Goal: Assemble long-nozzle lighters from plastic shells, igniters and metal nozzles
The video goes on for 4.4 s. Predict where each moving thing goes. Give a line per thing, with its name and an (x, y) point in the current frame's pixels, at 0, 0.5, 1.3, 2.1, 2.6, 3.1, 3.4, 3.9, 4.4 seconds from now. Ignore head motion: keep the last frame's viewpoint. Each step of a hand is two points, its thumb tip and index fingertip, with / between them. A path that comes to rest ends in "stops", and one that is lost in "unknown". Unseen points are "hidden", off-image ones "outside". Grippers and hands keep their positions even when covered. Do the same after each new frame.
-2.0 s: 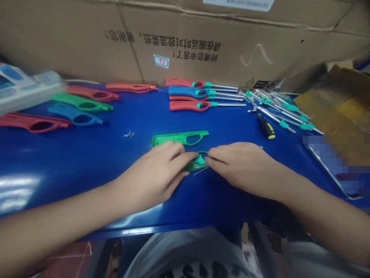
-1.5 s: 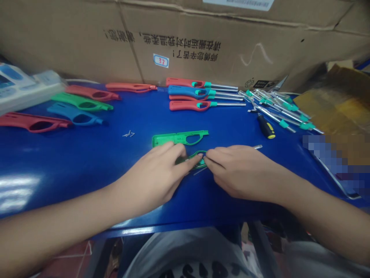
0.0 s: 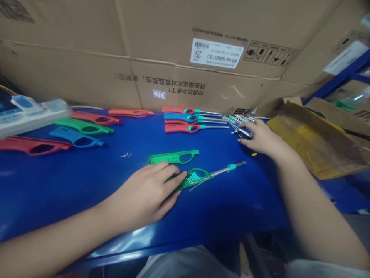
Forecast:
small clear lighter fuel tank: hidden hidden hidden hidden (234, 118) (197, 147) (182, 172) (179, 175) (177, 172)
left hand: (179, 189)/(188, 176) (176, 188)/(188, 177) (178, 188)/(188, 176) (175, 186)/(190, 176) (177, 186)/(190, 176) (176, 172)/(184, 151) (185, 179)/(195, 166) (183, 176)/(194, 177) (183, 173)/(185, 173)
right hand: (238, 139)/(237, 127) (246, 133)/(243, 125) (264, 118)/(261, 112) (234, 129)/(229, 124) (228, 120)/(230, 116) (199, 147)/(197, 146) (186, 175)/(183, 172) (188, 174)/(186, 175) (201, 186)/(195, 184)

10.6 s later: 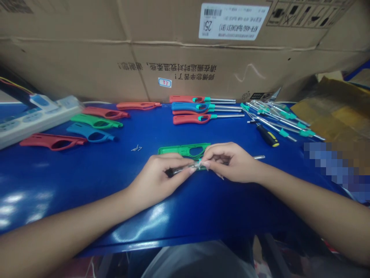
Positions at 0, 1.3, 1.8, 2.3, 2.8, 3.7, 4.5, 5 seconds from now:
left hand: (194, 169)/(199, 166) (195, 166)/(196, 161) (196, 167)/(200, 163) (196, 168)/(198, 163) (196, 168)/(200, 163) (195, 167)/(199, 160) (186, 170)/(186, 166) (184, 166)/(186, 166)
right hand: (202, 164)/(204, 168) (201, 161)/(202, 163) (200, 161)/(201, 165) (201, 161)/(203, 165) (201, 162)/(202, 166) (200, 163)/(201, 166) (204, 171)/(191, 161) (205, 176)/(189, 164)

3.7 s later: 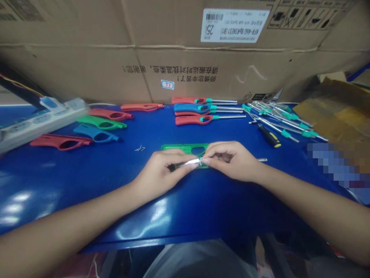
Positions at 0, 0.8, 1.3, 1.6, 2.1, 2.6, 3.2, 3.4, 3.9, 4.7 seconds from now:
left hand: (197, 166)/(201, 160) (188, 169)/(188, 166) (186, 166)/(188, 165) (185, 166)/(187, 167) (186, 167)/(188, 168) (186, 168)/(189, 169) (184, 170)/(188, 168) (185, 169)/(187, 162) (187, 173)/(200, 168) (190, 169)/(189, 166)
right hand: (202, 162)/(203, 166) (206, 171)/(192, 161) (207, 176)/(191, 164) (206, 181)/(192, 163) (208, 184)/(192, 164) (206, 177)/(192, 165) (210, 170)/(194, 156) (220, 161)/(215, 162) (216, 169)/(215, 171) (207, 170)/(199, 162)

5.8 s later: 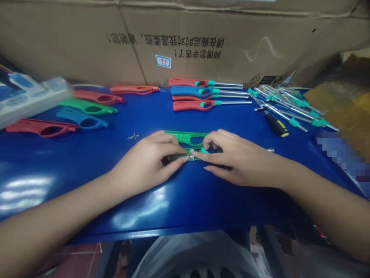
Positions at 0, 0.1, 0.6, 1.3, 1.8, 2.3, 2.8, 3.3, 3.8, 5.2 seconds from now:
green plastic shell cover half: (187, 138) (187, 138) (187, 138) (187, 138) (187, 138) (187, 138) (187, 138) (186, 138) (188, 129) (192, 154)
left hand: (188, 158)/(190, 156) (188, 158)/(189, 156) (189, 157)/(189, 155) (188, 158)/(191, 154) (187, 157)/(187, 155) (185, 157)/(185, 156) (183, 156)/(187, 153) (162, 144)/(176, 138) (174, 137)/(180, 122) (177, 164)/(178, 150)
right hand: (209, 168)/(193, 158) (209, 170)/(194, 159) (210, 168)/(196, 160) (208, 162)/(193, 148) (208, 165)/(189, 153) (208, 165)/(192, 154) (208, 168)/(192, 153) (222, 138)/(203, 141) (214, 130)/(215, 132) (208, 160)/(203, 148)

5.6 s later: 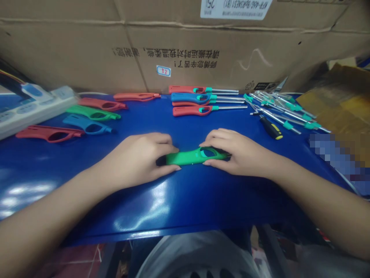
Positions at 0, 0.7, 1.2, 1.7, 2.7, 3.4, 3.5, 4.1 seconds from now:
green lighter body with metal nozzle: (199, 161) (199, 161) (199, 161) (198, 161) (198, 151) (196, 159) (197, 163) (200, 154)
green plastic shell cover half: (191, 156) (192, 156) (191, 155) (191, 156) (192, 148) (189, 157) (190, 161) (192, 152)
left hand: (177, 167)/(178, 154) (177, 165)/(178, 155) (177, 164)/(177, 155) (177, 165)/(177, 155) (182, 157)/(177, 151) (190, 169)/(184, 160) (191, 172)/(184, 164) (185, 166)/(181, 154)
right hand: (205, 163)/(200, 151) (204, 163)/(199, 150) (206, 161)/(200, 149) (205, 162)/(198, 150) (207, 154)/(209, 148) (206, 167)/(199, 154) (209, 164)/(198, 157) (218, 152)/(215, 149)

